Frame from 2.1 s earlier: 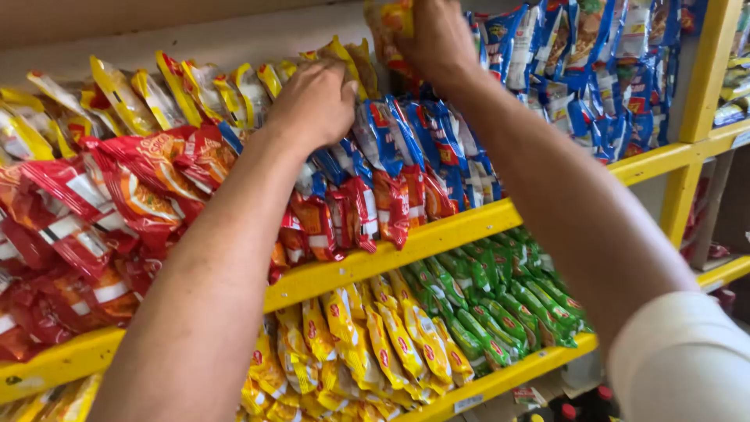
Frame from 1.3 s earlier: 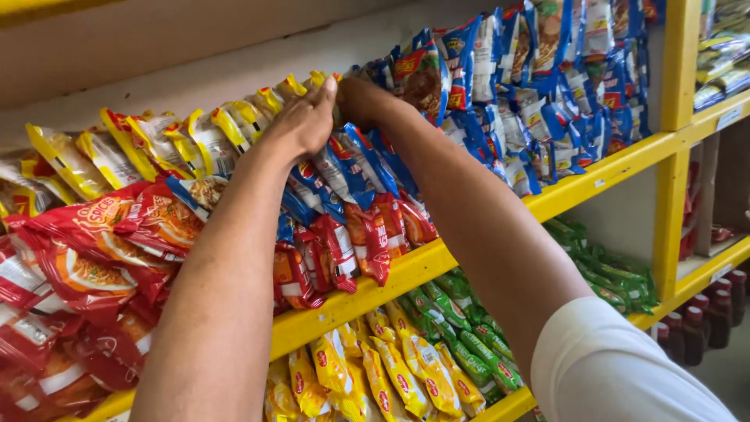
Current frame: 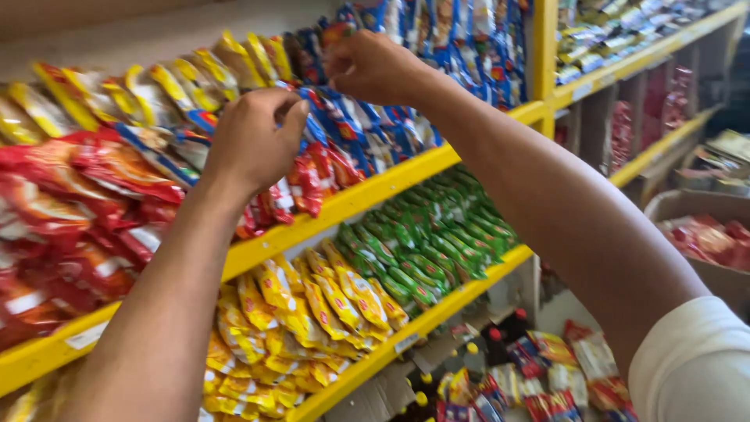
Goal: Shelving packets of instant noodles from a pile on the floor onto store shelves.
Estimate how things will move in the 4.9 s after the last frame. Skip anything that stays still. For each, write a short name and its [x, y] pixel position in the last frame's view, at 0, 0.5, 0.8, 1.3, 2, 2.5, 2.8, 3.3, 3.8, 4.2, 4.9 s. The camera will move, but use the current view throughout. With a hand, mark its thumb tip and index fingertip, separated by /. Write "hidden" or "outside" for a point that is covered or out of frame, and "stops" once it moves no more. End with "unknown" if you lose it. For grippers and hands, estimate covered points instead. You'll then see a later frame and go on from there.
yellow Payless noodle packet: hidden hidden hidden outside outside outside outside [567, 394] [472, 260] [364, 62] [298, 50]
left hand: [306, 107]/[299, 109] [439, 248]/[434, 240] [519, 350]/[517, 340] outside outside outside outside [559, 395]/[557, 389] [451, 269]/[451, 257] [300, 42]/[291, 28] [283, 49]/[281, 36]
right hand: [334, 83]/[334, 76] [449, 196]/[447, 183] [538, 262]/[537, 253] outside outside outside outside [599, 402]/[588, 396] [504, 275]/[498, 252] [387, 71]/[406, 49] [290, 26]/[290, 6]

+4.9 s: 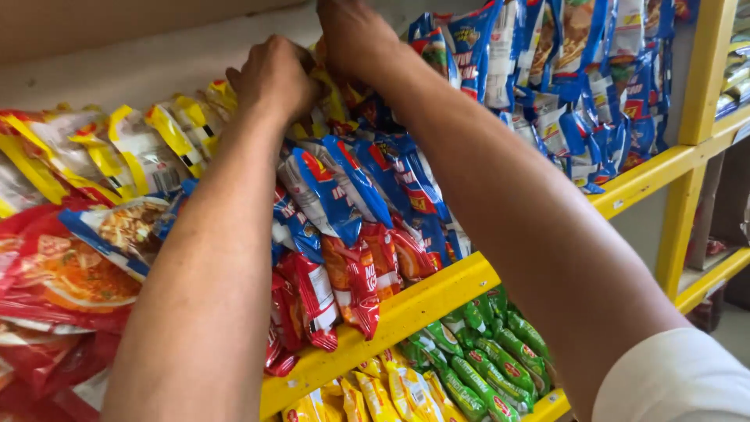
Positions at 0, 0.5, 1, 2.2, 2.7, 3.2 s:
yellow Payless noodle packet: [333, 84] [344, 98] [311, 87] [311, 87] [311, 87] hidden
left hand: [314, 83]/[313, 65] [315, 81]/[309, 68] [224, 78]/[222, 72] unknown
right hand: [326, 53]/[327, 29] [335, 70]/[337, 57] [348, 68]/[326, 40] [425, 120]/[408, 84] [406, 152]/[407, 104] outside/[533, 419]

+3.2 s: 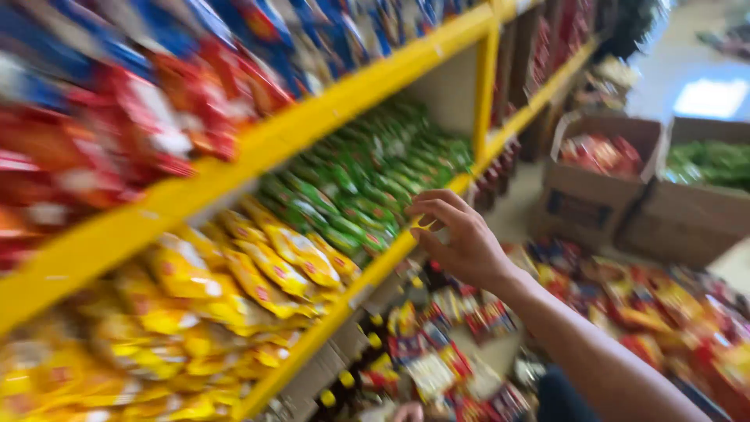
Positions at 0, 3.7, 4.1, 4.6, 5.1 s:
yellow and red Payless noodle packet: hidden [603, 308] [524, 338] [455, 364] [388, 336]
left hand: [417, 415]/[415, 412] outside [507, 378]/[489, 365] [450, 380]/[438, 367] [400, 367]/[373, 345]
right hand: [416, 234]/[411, 209] [599, 313]/[601, 307] [541, 327]/[527, 315] [476, 345]/[465, 343] [413, 310]/[400, 293]

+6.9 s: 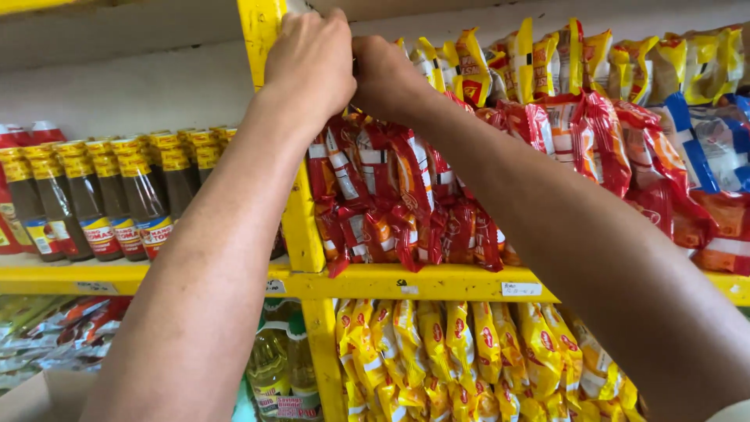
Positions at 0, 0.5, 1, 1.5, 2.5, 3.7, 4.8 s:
yellow and red Payless noodle packet: [349, 64] [331, 70] [340, 79] [348, 79] hidden hidden hidden
left hand: [333, 73]/[328, 34] [319, 81]/[324, 50] [323, 74]/[330, 53] [327, 69]/[341, 60] [569, 355]/[566, 312] outside outside
right hand: [340, 86]/[343, 68] [330, 92]/[335, 88] [343, 106]/[339, 92] [357, 108]/[347, 87] unknown

